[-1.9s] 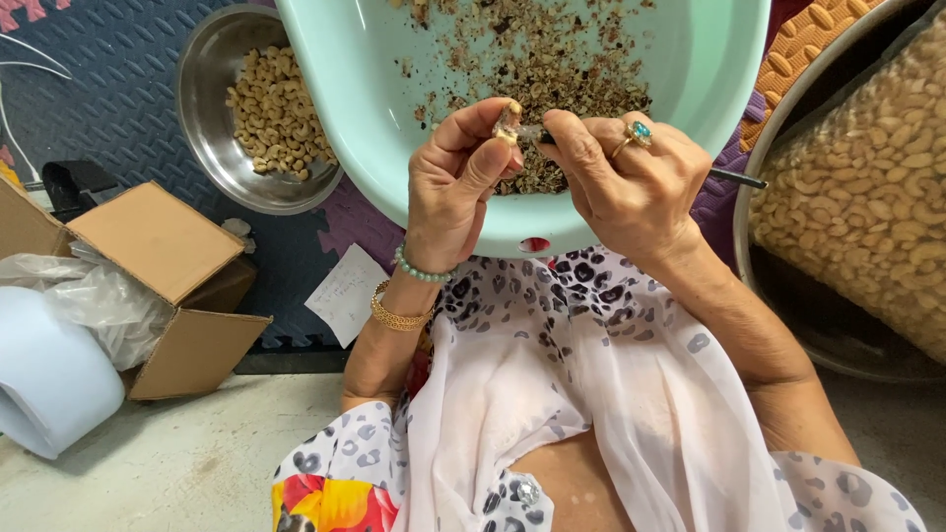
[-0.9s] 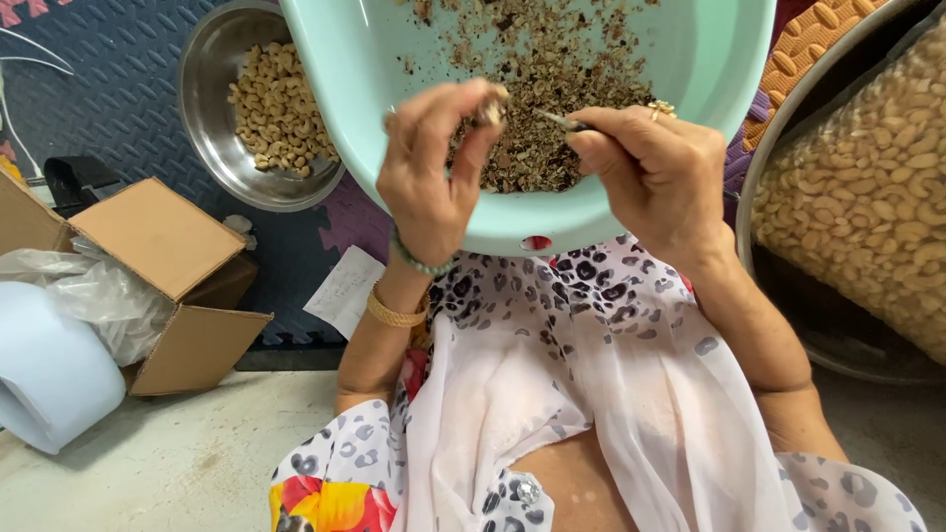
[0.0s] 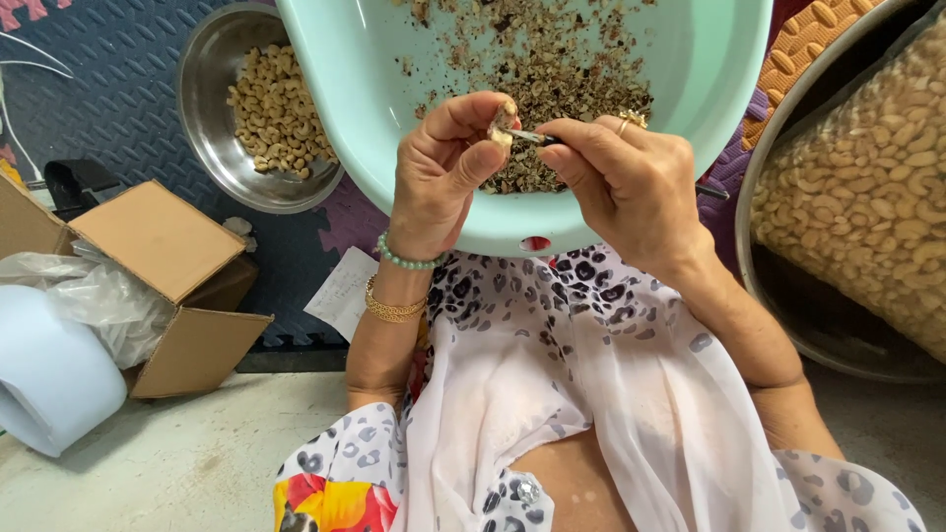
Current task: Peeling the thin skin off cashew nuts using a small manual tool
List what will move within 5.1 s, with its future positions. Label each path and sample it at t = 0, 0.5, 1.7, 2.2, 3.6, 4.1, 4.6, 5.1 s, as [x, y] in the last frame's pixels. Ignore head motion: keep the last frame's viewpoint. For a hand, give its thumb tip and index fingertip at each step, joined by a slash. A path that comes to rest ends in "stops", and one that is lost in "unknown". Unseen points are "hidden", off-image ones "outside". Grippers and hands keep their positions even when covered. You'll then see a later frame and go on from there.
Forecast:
partly peeled cashew nut: [503, 123] [510, 129] [500, 141] [502, 133] [509, 141] [502, 137] [499, 131] [487, 125]
small black-handled peeling knife: [550, 140] [549, 148] [542, 153] [544, 145] [551, 146] [549, 151] [544, 143] [530, 128]
left hand: [499, 157]/[496, 103] [509, 165]/[503, 107] [508, 174]/[497, 119] [505, 170]/[496, 113] [521, 177]/[506, 118] [507, 171]/[502, 114] [505, 166]/[499, 112] [490, 158]/[488, 114]
right hand: [545, 150]/[545, 129] [551, 157]/[548, 138] [540, 144]/[545, 136] [541, 128]/[545, 122] [544, 150]/[544, 129] [543, 154]/[545, 136] [544, 131]/[547, 119] [539, 101]/[545, 101]

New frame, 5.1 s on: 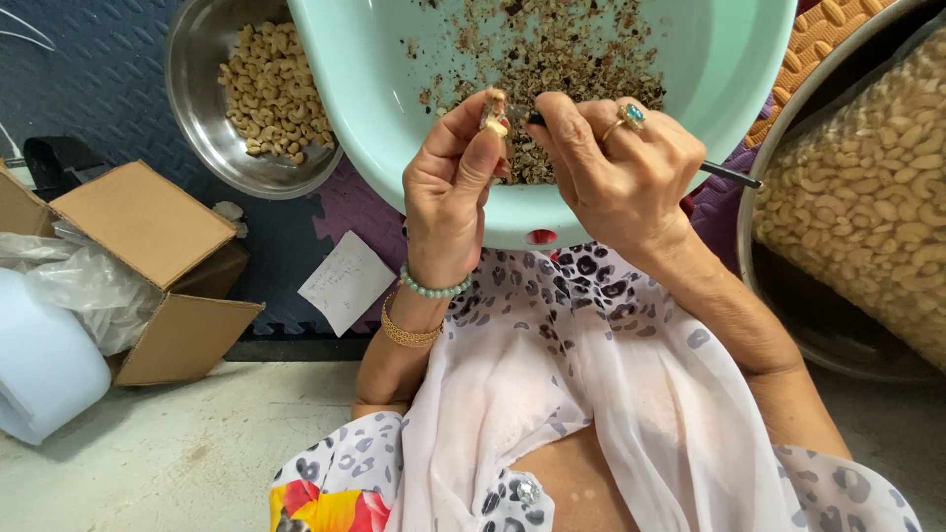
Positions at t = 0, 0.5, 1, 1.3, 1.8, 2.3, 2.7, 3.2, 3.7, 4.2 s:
partly peeled cashew nut: [494, 114] [489, 119] [493, 129] [493, 123] [497, 128] [522, 137] [524, 129] [527, 136] [534, 140] [540, 144]
small black-handled peeling knife: [538, 118] [549, 137] [537, 141] [536, 134] [569, 93] [567, 124] [577, 121] [579, 126] [589, 128] [609, 120]
left hand: [496, 148]/[495, 102] [475, 144]/[493, 98] [499, 159]/[490, 105] [496, 156]/[488, 105] [490, 152]/[501, 107] [529, 174]/[514, 115] [518, 168]/[506, 112] [504, 165]/[511, 118] [514, 160]/[530, 123] [538, 179]/[537, 120]
right hand: [549, 90]/[555, 91] [545, 140]/[546, 125] [533, 141]/[536, 129] [536, 122]/[539, 109] [564, 87]/[571, 66] [536, 142]/[541, 110] [542, 139]/[550, 119] [544, 144]/[551, 123] [542, 147]/[558, 109] [563, 147]/[561, 105]

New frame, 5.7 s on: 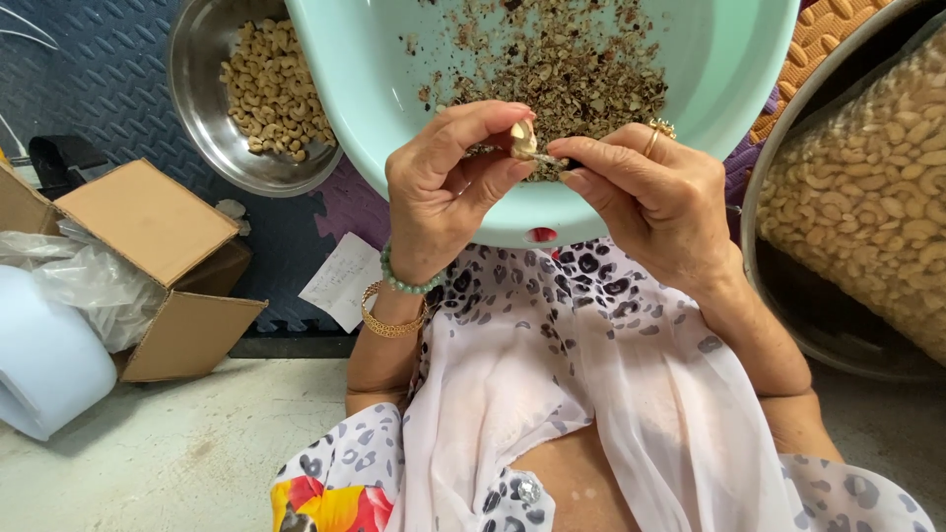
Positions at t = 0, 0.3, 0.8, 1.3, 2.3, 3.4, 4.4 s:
partly peeled cashew nut: [523, 137] [524, 141] [524, 145] [519, 145] [508, 131] stops
left hand: [533, 171]/[519, 116] [534, 173]/[520, 118] [533, 177]/[525, 120] [519, 182]/[517, 120] [505, 163]/[504, 105] [519, 164]/[490, 111] [503, 161]/[499, 107]
right hand: [569, 177]/[558, 147] [571, 175]/[560, 145] [573, 178]/[561, 149] [562, 156]/[556, 134] [557, 163]/[552, 135] stops

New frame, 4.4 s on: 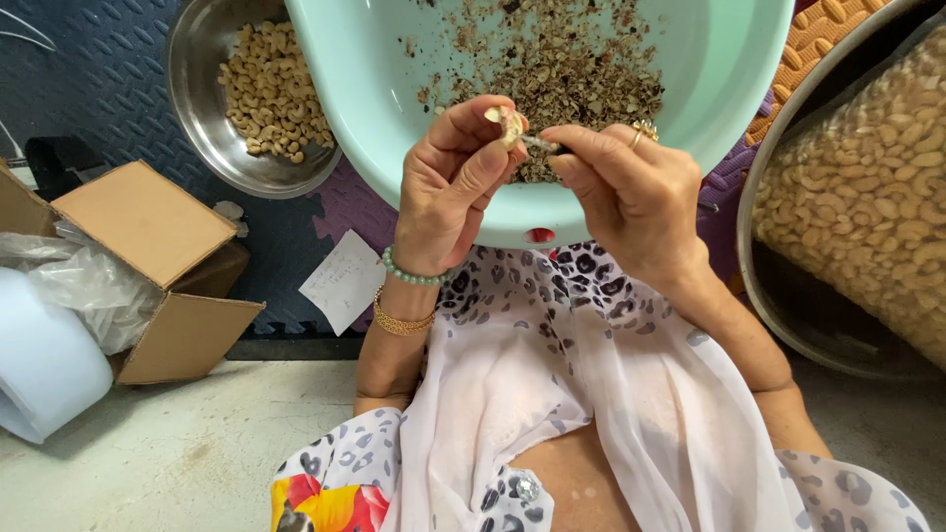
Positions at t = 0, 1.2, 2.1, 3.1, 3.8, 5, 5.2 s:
partly peeled cashew nut: [507, 126] [514, 120] [511, 118] [509, 131] [497, 120] [516, 150] [516, 141]
small black-handled peeling knife: [559, 148] [557, 145] [557, 150] [543, 146] [555, 134] [537, 128] [560, 121]
left hand: [504, 159]/[501, 105] [510, 154]/[504, 104] [500, 148]/[497, 116] [491, 157]/[493, 125] [481, 146]/[482, 112] [491, 167]/[495, 140] [499, 168]/[499, 131]
right hand: [554, 159]/[549, 132] [560, 148]/[560, 123] [553, 155]/[552, 130] [548, 146]/[547, 121] [555, 142]/[551, 112] [538, 136]/[533, 107] [554, 136]/[545, 101]

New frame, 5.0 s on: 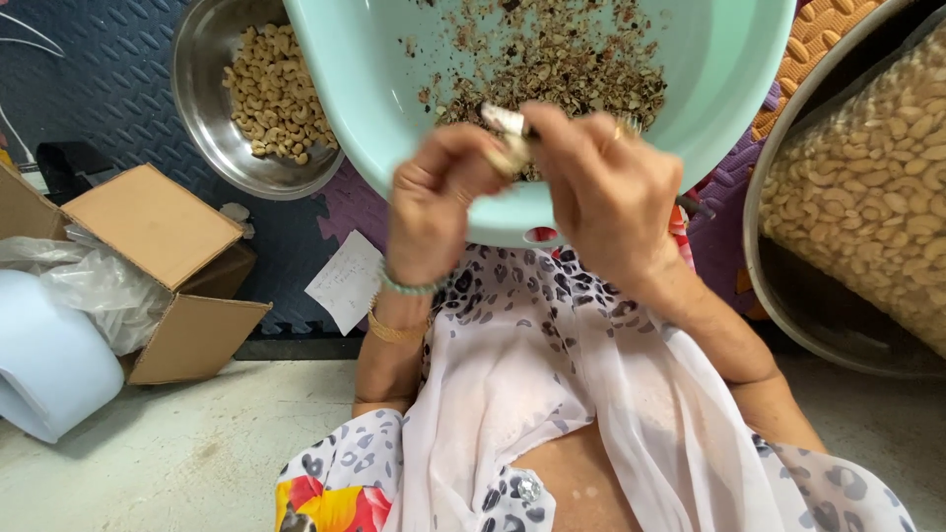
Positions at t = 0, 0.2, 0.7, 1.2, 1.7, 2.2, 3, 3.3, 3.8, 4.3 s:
partly peeled cashew nut: [511, 151] [511, 142] [505, 127] [501, 116] [503, 116] [492, 109] [511, 95] [501, 74] [505, 77] [509, 75]
small black-handled peeling knife: [532, 129] [554, 121] [560, 134] [538, 149] [540, 136] [531, 128] [563, 109] [556, 111] [548, 113] [546, 100]
left hand: [487, 168]/[490, 141] [495, 169]/[494, 132] [495, 153]/[483, 110] [500, 146]/[458, 95] [498, 142]/[460, 95] [487, 132]/[455, 95] [505, 122]/[490, 74] [498, 103]/[480, 52] [500, 103]/[482, 56] [504, 99]/[488, 54]
right hand: [534, 137]/[527, 108] [550, 136]/[539, 101] [547, 148]/[535, 113] [533, 162]/[527, 129] [548, 139]/[542, 110] [533, 129]/[533, 103] [527, 124]/[542, 82] [559, 116]/[552, 77] [559, 115]/[553, 82] [557, 104]/[552, 69]

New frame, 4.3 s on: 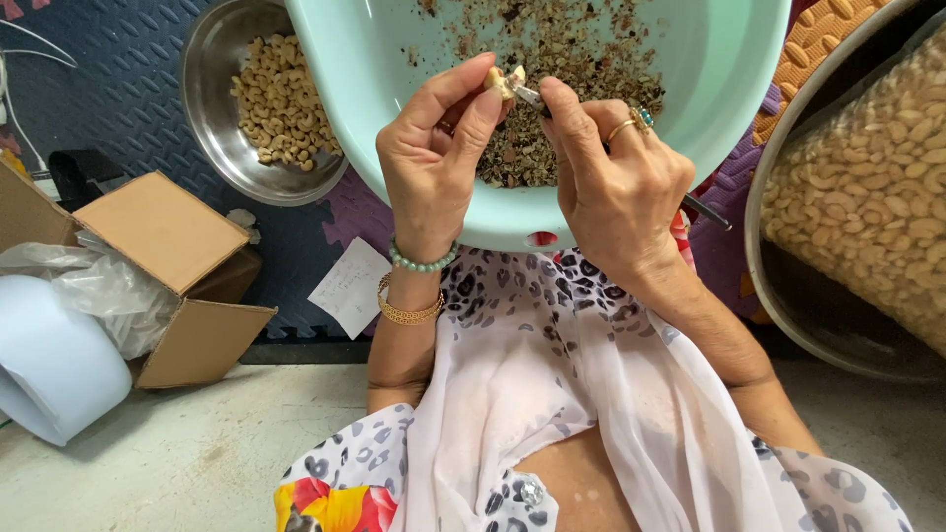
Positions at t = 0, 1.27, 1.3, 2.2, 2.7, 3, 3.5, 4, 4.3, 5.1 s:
partly peeled cashew nut: [506, 83] [520, 108] [521, 111] [518, 115] [525, 120] [525, 125] [524, 123] [536, 135] [543, 144] [549, 137]
small black-handled peeling knife: [542, 106] [571, 109] [569, 110] [574, 139] [570, 142] [569, 140] [595, 140] [580, 157] [603, 147] [622, 122]
left hand: [501, 106]/[485, 63] [509, 126]/[505, 77] [511, 130]/[506, 79] [524, 146]/[518, 91] [526, 154]/[520, 92] [524, 157]/[520, 93] [514, 150]/[512, 87] [509, 150]/[516, 109] [523, 155]/[532, 109] [553, 172]/[546, 123]
right hand: [554, 110]/[548, 76] [549, 128]/[546, 89] [547, 130]/[546, 92] [572, 153]/[559, 126] [574, 153]/[560, 130] [569, 150]/[558, 129] [558, 162]/[564, 121] [582, 147]/[567, 126] [575, 145]/[573, 123] [581, 137]/[589, 86]

